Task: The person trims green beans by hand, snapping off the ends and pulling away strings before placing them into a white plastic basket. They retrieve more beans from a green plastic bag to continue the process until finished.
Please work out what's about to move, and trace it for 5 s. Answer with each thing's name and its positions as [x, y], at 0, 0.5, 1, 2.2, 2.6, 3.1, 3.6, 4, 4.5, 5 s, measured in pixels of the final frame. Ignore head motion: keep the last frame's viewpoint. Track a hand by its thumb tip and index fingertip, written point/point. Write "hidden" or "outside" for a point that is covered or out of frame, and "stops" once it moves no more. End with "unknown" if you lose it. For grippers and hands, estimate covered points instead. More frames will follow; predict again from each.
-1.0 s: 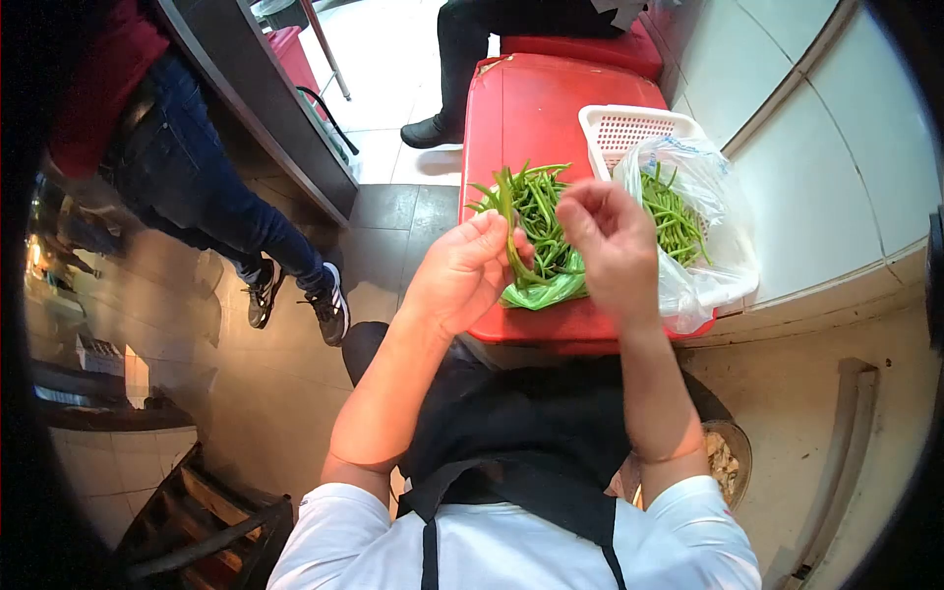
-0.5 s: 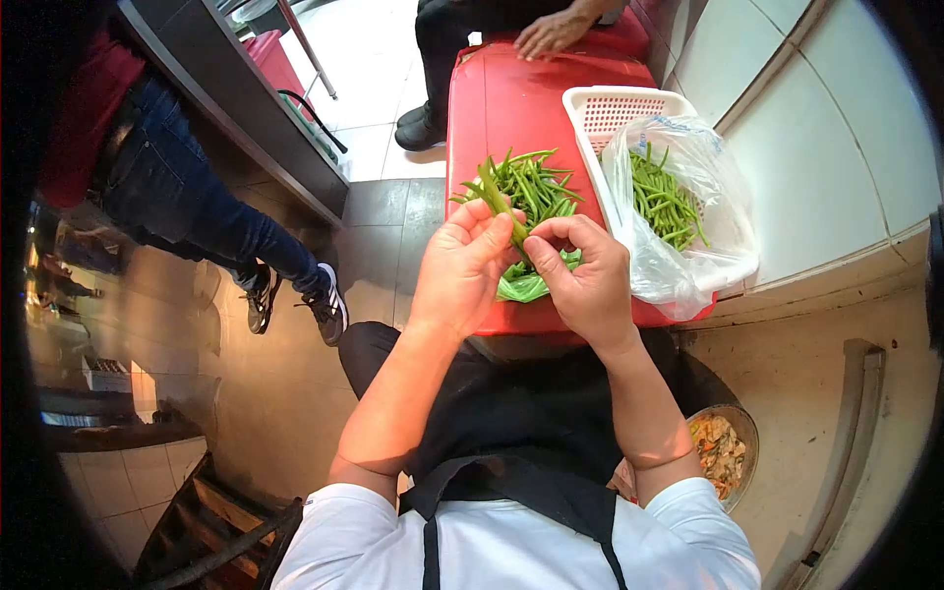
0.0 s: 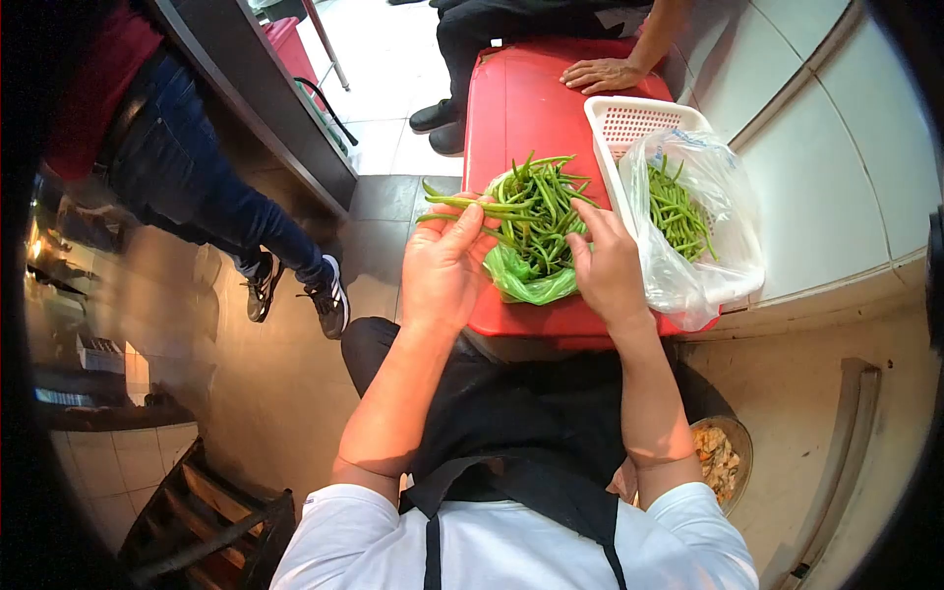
small bunch of green beans: [475, 209] [497, 221] [500, 225] [450, 218] [472, 222] [491, 227] [484, 225] [460, 223] [506, 275] [514, 287]
left hand: [470, 208]/[469, 197] [490, 219]/[492, 203] [494, 216]/[498, 204] [442, 211]/[439, 200] [474, 221]/[470, 207] [493, 232]/[486, 212] [486, 222]/[477, 207] [457, 219]/[456, 207] [518, 278]/[521, 268] [523, 279]/[529, 292]
right hand: [570, 236]/[576, 214] [542, 230]/[547, 209] [566, 234]/[562, 221] [552, 225]/[554, 206] [531, 240]/[532, 224] [542, 251]/[538, 243] [535, 250]/[539, 239] [556, 244]/[556, 238] [524, 255]/[519, 203] [551, 244]/[543, 219]

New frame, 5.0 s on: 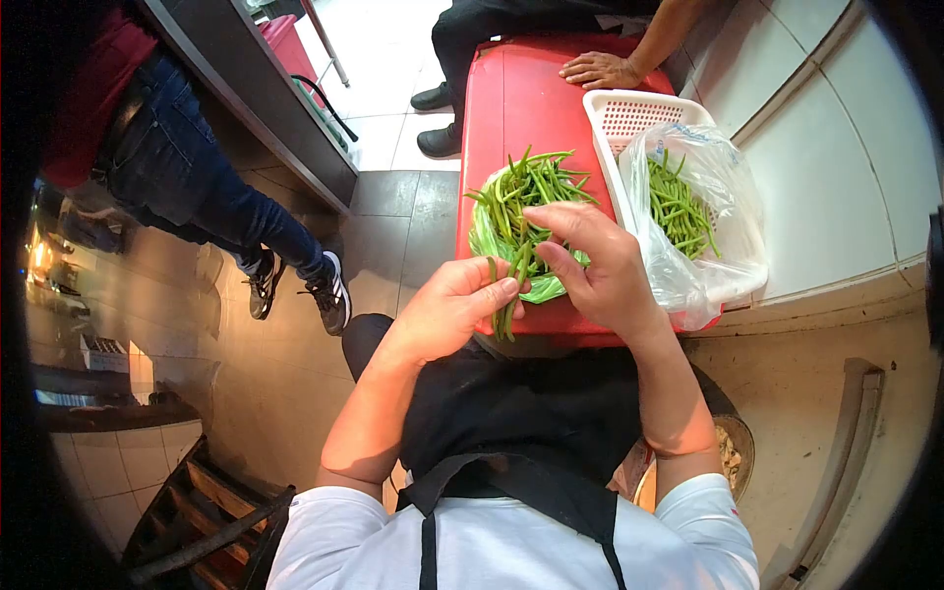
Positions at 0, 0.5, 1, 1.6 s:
small bunch of green beans: [507, 288] [497, 296] [483, 296] [502, 284]
left hand: [518, 280]/[524, 293] [516, 283]/[522, 291] [496, 278]/[506, 286] [502, 286]/[499, 299]
right hand: [545, 244]/[536, 219] [561, 268]/[550, 257] [561, 234]/[559, 229] [537, 266]/[540, 257]

